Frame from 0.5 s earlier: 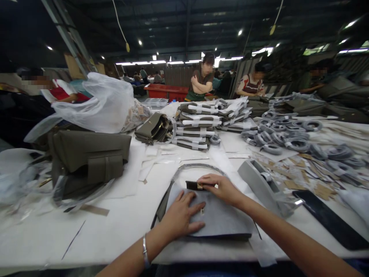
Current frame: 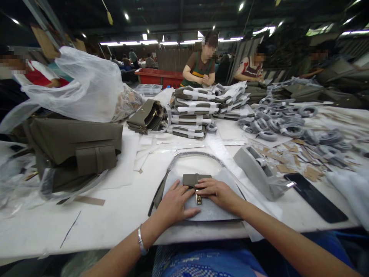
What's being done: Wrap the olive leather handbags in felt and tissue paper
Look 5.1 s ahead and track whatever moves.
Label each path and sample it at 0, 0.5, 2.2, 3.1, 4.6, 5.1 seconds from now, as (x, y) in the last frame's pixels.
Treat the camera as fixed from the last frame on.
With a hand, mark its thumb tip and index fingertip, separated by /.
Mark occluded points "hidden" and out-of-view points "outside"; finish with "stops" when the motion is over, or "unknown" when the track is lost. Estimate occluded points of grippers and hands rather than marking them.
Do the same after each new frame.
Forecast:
white foam pad: hidden hidden (218, 121) (192, 196) (216, 188) hidden
left hand: (199, 211)/(198, 191) (195, 214)/(205, 208) (191, 216)/(202, 208) (194, 224)/(204, 217) unknown
right hand: (201, 195)/(195, 194) (199, 198)/(194, 198) (230, 127)/(228, 122) (217, 209)/(212, 212) unknown

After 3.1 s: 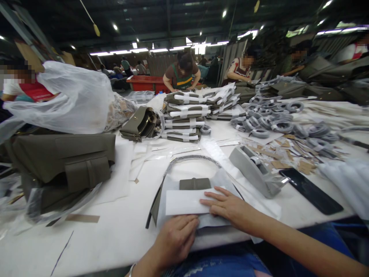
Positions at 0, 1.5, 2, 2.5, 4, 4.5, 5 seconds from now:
white foam pad: (190, 202) (214, 191) hidden hidden hidden hidden hidden
white foam pad: hidden hidden (274, 208) (244, 241) hidden hidden hidden

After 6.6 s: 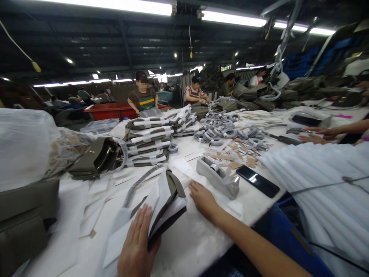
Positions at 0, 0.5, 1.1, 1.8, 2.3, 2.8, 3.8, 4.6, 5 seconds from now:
olive handbag with grey felt cover: (151, 219) (147, 211) (145, 210) (141, 214) (147, 212) (150, 210) (148, 227) (145, 238) (144, 235)
white foam pad: (137, 225) (138, 214) (133, 212) (125, 219) (130, 219) (135, 219) (147, 226) (144, 238) (143, 236)
white foam pad: (172, 210) (163, 206) (161, 201) (158, 202) (165, 204) (169, 205) hidden hidden hidden
translucent tissue strip: (193, 215) (186, 220) (176, 227) (166, 234) (169, 242) (170, 250) (173, 274) (175, 189) (170, 181)
left hand: (153, 230)/(149, 211) (147, 226)/(137, 208) (147, 224)/(136, 206) (144, 225)/(133, 207) (146, 225)/(141, 206) (150, 226)/(148, 208) (156, 239)/(169, 222) (163, 251)/(170, 236) (161, 253)/(168, 237)

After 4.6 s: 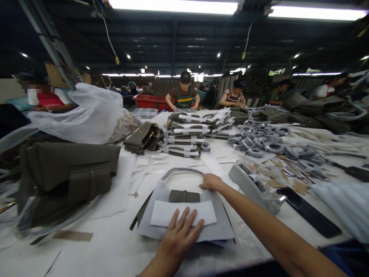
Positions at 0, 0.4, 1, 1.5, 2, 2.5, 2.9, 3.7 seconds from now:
translucent tissue strip: (205, 185) (205, 176) (211, 241) (216, 251) (213, 244) stops
right hand: (201, 183)/(203, 181) (202, 181)/(202, 180) (221, 239)/(203, 235) (222, 256)/(209, 244) (197, 197)/(192, 197) (198, 197)/(202, 201) (201, 199)/(205, 204) (230, 251)/(218, 240)

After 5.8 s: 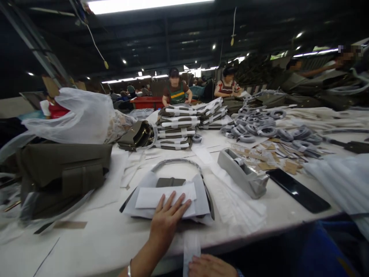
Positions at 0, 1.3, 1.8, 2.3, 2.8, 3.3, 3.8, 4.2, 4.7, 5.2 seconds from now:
piece of clear tape: hidden hidden hidden hidden (245, 162) (262, 164) (265, 179) (259, 176) (187, 187) (186, 190)
left hand: (178, 209)/(190, 200) (185, 210)/(188, 204) (187, 218)/(192, 200) (187, 212)/(191, 199) (185, 211)/(191, 201) (185, 211)/(191, 201) (186, 211)/(192, 201) (185, 212)/(192, 201) (186, 210)/(191, 198) (189, 212)/(190, 200)

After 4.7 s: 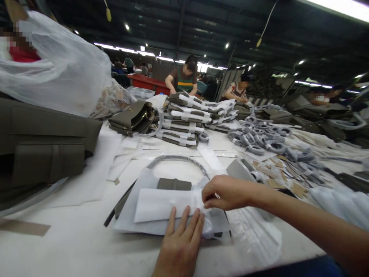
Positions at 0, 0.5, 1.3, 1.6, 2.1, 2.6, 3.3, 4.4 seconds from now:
olive handbag with grey felt cover: (168, 206) (168, 206) (168, 206) (168, 206) (168, 206) (175, 205) (185, 192) (161, 185)
white foam pad: (170, 205) (170, 205) (170, 205) (170, 205) (170, 205) (176, 202) (184, 191) (161, 177)
translucent tissue strip: (202, 210) (202, 211) (202, 210) (202, 210) (202, 210) (204, 209) (213, 187) (188, 169)
piece of clear tape: (203, 202) (195, 200) (194, 191) hidden hidden hidden hidden hidden
left hand: (199, 232)/(206, 216) (201, 234)/(203, 217) (204, 236)/(205, 217) (204, 237)/(206, 218) (201, 236)/(208, 219) (192, 239)/(200, 221) (152, 221)/(167, 205) (143, 220)/(143, 203)
right hand: (208, 206)/(208, 210) (199, 201)/(198, 201) (195, 192)/(195, 184) (194, 178)/(193, 177) (190, 184)/(193, 188) (209, 241)/(200, 220) (206, 221)/(204, 219) (223, 217)/(217, 202)

